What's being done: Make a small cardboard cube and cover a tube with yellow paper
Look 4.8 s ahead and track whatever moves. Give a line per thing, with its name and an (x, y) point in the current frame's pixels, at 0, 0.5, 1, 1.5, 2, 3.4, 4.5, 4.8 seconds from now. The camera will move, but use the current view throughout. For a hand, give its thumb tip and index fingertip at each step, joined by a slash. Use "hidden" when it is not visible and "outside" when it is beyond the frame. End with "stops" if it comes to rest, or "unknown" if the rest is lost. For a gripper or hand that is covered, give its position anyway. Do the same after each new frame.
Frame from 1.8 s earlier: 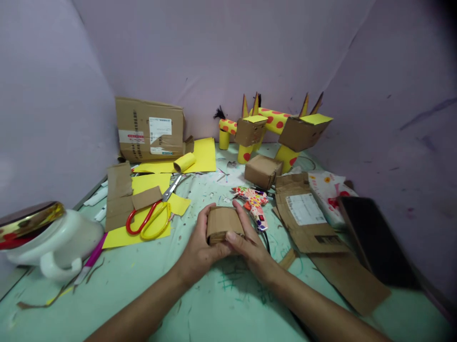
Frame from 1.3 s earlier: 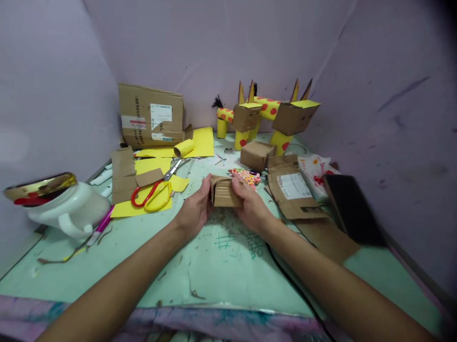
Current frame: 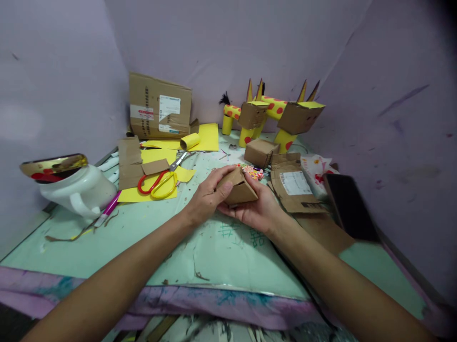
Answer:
folded cardboard strip with crossed tape: (237, 187) (237, 185) (234, 183) (224, 169) (210, 182) hidden (217, 213) (217, 213)
folded cardboard strip with red-printed tape edge: (243, 193) (245, 190) (243, 188) (239, 184) (232, 171) (238, 172) (217, 174) (216, 175)
left hand: (233, 182)/(238, 168) (234, 189)/(235, 171) (228, 184)/(230, 170) (233, 200)/(235, 182) (227, 198)/(229, 206) unknown
right hand: (243, 176)/(230, 177) (247, 174)/(237, 176) (246, 173)/(235, 174) (243, 173)/(228, 177) (242, 176)/(224, 174) (249, 175)/(231, 177) (230, 208)/(222, 198) (228, 206)/(223, 204)

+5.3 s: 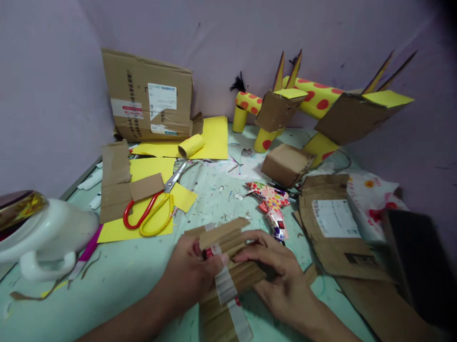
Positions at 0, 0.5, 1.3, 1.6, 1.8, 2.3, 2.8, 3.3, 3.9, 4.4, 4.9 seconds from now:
folded cardboard strip with crossed tape: (223, 318) (223, 318) (210, 260) (209, 262) (234, 257) (249, 276) (243, 252) (241, 247) (233, 248) (228, 248) (228, 248)
folded cardboard strip with red-printed tape edge: (228, 261) (234, 242) (237, 245) (229, 238) (223, 284) stops
left hand: (236, 257)/(237, 249) (215, 256)/(225, 249) (184, 291)/(214, 285) (183, 254)/(193, 245) (221, 239)/(226, 247) (241, 242)/(246, 248) (209, 263)/(225, 221) (217, 253)/(230, 220) (212, 255)/(226, 223) (213, 269)/(220, 210) (215, 267)/(225, 219)
right hand: (239, 273)/(235, 268) (255, 265)/(236, 266) (260, 275)/(238, 267) (248, 277)/(231, 276) (245, 288)/(245, 297) (234, 311)/(246, 237) (245, 304)/(255, 223) (252, 271)/(257, 220) (232, 273)/(251, 230) (232, 298)/(244, 226) (231, 292)/(251, 220)

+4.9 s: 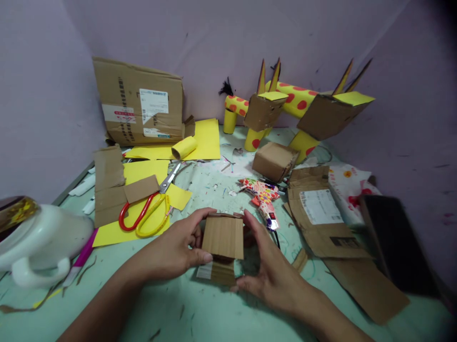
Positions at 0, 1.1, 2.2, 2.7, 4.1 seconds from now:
folded cardboard strip with crossed tape: (224, 237) (230, 230) (231, 236) (237, 228) (244, 226)
folded cardboard strip with red-printed tape edge: (217, 271) (231, 251) (226, 259) (236, 248) (242, 250)
left hand: (213, 258)/(220, 214) (223, 260)/(216, 204) (221, 266)/(223, 211) (211, 257)/(223, 205) (237, 249)/(217, 208)
right hand: (230, 283)/(244, 212) (237, 251)/(247, 209) (221, 263)/(241, 206) (235, 250)/(244, 200) (230, 252)/(251, 200)

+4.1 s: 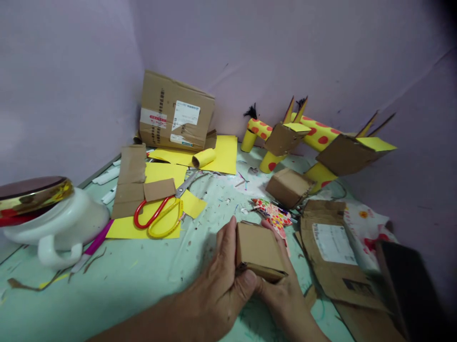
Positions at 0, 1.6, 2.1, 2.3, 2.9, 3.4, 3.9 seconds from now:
folded cardboard strip with crossed tape: (259, 247) (253, 244) (255, 242) (255, 244) (252, 246) (245, 238) (245, 231)
folded cardboard strip with red-printed tape edge: (261, 272) (252, 268) (252, 267) (253, 267) (254, 272) (244, 263) (237, 248)
left hand: (254, 270)/(232, 223) (239, 253)/(231, 218) (253, 266)/(232, 216) (257, 269)/(227, 214) (246, 257)/(230, 217) (231, 238)/(225, 215) (223, 221)/(226, 208)
right hand: (247, 271)/(265, 221) (240, 274)/(260, 224) (244, 288)/(259, 219) (250, 281)/(258, 221) (250, 274)/(258, 221) (268, 279)/(258, 216) (283, 251)/(258, 212)

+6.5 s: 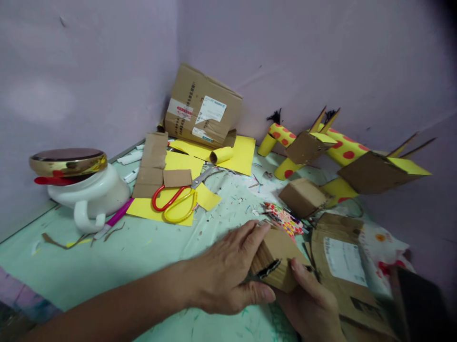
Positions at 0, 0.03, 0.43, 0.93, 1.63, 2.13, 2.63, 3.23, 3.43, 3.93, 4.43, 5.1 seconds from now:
folded cardboard strip with crossed tape: (275, 252) (275, 252) (272, 249) (248, 256) (256, 269) (249, 298) (254, 292) (250, 286) (250, 285) (250, 281) (246, 280) (249, 277)
folded cardboard strip with red-printed tape edge: (280, 276) (280, 275) (270, 276) (254, 234) (244, 239) stops
left hand: (278, 301)/(270, 224) (278, 301)/(269, 224) (250, 256)/(256, 217) (240, 246)/(236, 232) (274, 339)/(290, 338) (231, 333)/(237, 332) (242, 317)/(247, 328) (242, 315)/(250, 320) (234, 311)/(246, 327) (233, 305)/(239, 322) (222, 306)/(227, 318) (229, 293)/(230, 305)
right hand: (292, 255)/(269, 227) (291, 255)/(268, 227) (281, 265)/(281, 224) (242, 274)/(270, 226) (270, 314)/(258, 297) outside/(255, 330) (274, 337)/(254, 323) (272, 325)/(254, 312) (271, 327)/(252, 310) (275, 318)/(262, 315) (272, 320)/(260, 316) (264, 312)/(259, 319)

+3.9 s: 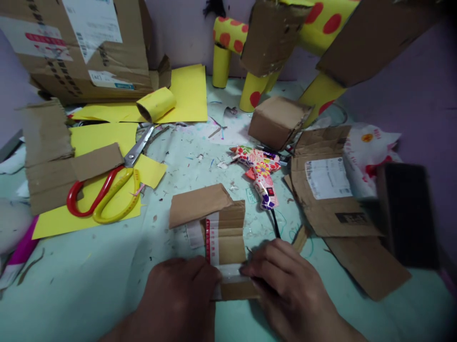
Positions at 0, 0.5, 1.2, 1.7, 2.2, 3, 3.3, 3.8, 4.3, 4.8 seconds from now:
folded cardboard strip with crossed tape: (225, 247) (224, 244) (225, 242) (232, 278) (214, 235) (186, 169) (194, 174) (194, 178) (194, 177) (195, 180)
folded cardboard strip with red-printed tape edge: (195, 235) (195, 235) (195, 235) (195, 235) (195, 235) (195, 235) (195, 235) (195, 235) (195, 235) (201, 218)
left hand: (206, 284)/(218, 294) (201, 282)/(208, 291) (203, 270)/(208, 279) (191, 291)/(211, 274) unknown
right hand: (256, 273)/(241, 278) (254, 274)/(241, 276) (245, 270)/(242, 278) (278, 309)/(258, 320) (211, 235)/(240, 154) (200, 204)/(212, 145) (207, 203)/(215, 149) (205, 199)/(211, 161) (206, 194)/(214, 154) (204, 203)/(210, 154)

